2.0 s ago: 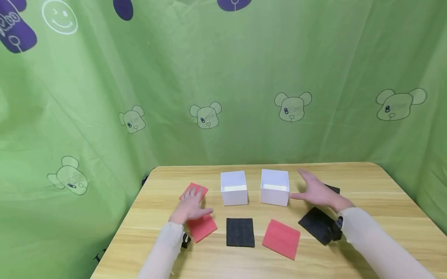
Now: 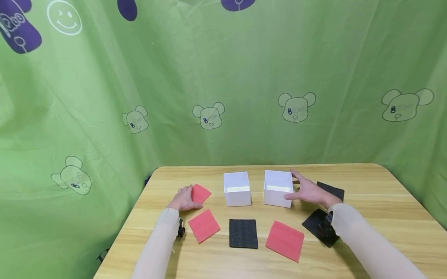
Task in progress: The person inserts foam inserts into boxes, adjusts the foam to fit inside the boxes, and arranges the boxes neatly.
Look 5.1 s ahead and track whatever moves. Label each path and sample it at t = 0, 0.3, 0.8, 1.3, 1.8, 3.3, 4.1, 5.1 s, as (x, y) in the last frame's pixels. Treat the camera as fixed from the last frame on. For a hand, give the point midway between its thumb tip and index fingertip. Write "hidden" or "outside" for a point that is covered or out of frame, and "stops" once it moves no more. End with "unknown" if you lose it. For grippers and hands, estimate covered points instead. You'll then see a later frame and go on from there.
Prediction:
red foam square: (200, 194) (200, 194) (202, 195) (201, 195) (200, 191) (248, 177) (271, 181) (283, 185)
open white box: (278, 189) (278, 189) (279, 190) (281, 190) (283, 192) (283, 193) (284, 195) (284, 197)
left hand: (209, 193) (209, 195) (210, 197) (209, 198) (209, 194) (255, 178) (278, 181) (288, 185)

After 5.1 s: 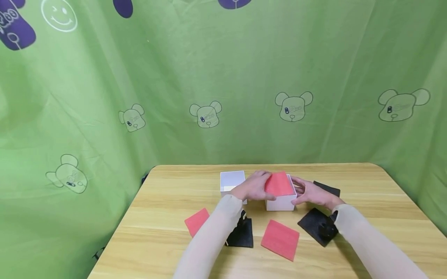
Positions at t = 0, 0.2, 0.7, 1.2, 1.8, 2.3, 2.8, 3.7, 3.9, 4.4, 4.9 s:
left hand: (284, 184) (285, 184) (287, 184) (291, 186) (291, 185) (294, 184) (295, 184) (297, 184) (296, 184) (296, 184) (292, 184)

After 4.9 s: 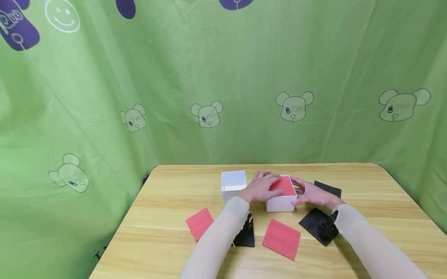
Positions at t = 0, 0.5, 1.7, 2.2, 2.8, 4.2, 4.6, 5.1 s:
left hand: (293, 183) (292, 184) (284, 185) (283, 187) (283, 187) (264, 178) (234, 185) (218, 212)

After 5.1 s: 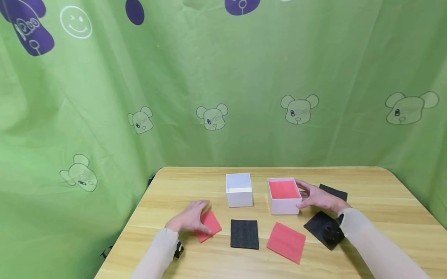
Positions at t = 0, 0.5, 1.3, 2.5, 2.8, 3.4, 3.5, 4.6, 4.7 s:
red foam square: (208, 226) (209, 222) (209, 221) (217, 185) (231, 182) (258, 182) (265, 183) (288, 184) (288, 185)
left hand: (222, 214) (221, 218) (220, 219) (224, 186) (237, 183) (265, 183) (272, 184) (296, 185) (297, 186)

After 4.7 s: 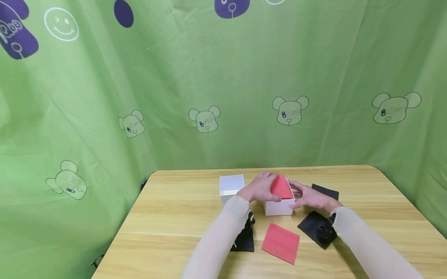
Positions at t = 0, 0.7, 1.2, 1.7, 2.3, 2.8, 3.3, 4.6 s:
left hand: (290, 186) (293, 188) (295, 187) (294, 187) (289, 188) (284, 188) (281, 189) (278, 199)

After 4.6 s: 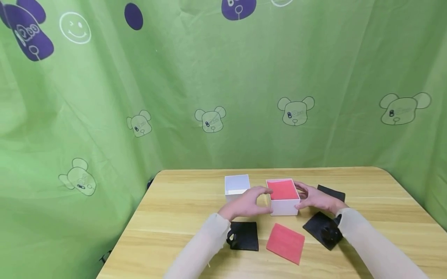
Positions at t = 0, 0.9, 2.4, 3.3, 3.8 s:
red foam square: (286, 243) (287, 244) (288, 249) (286, 219) (283, 192)
left hand: (283, 199) (294, 239) (296, 246) (295, 217) (291, 192)

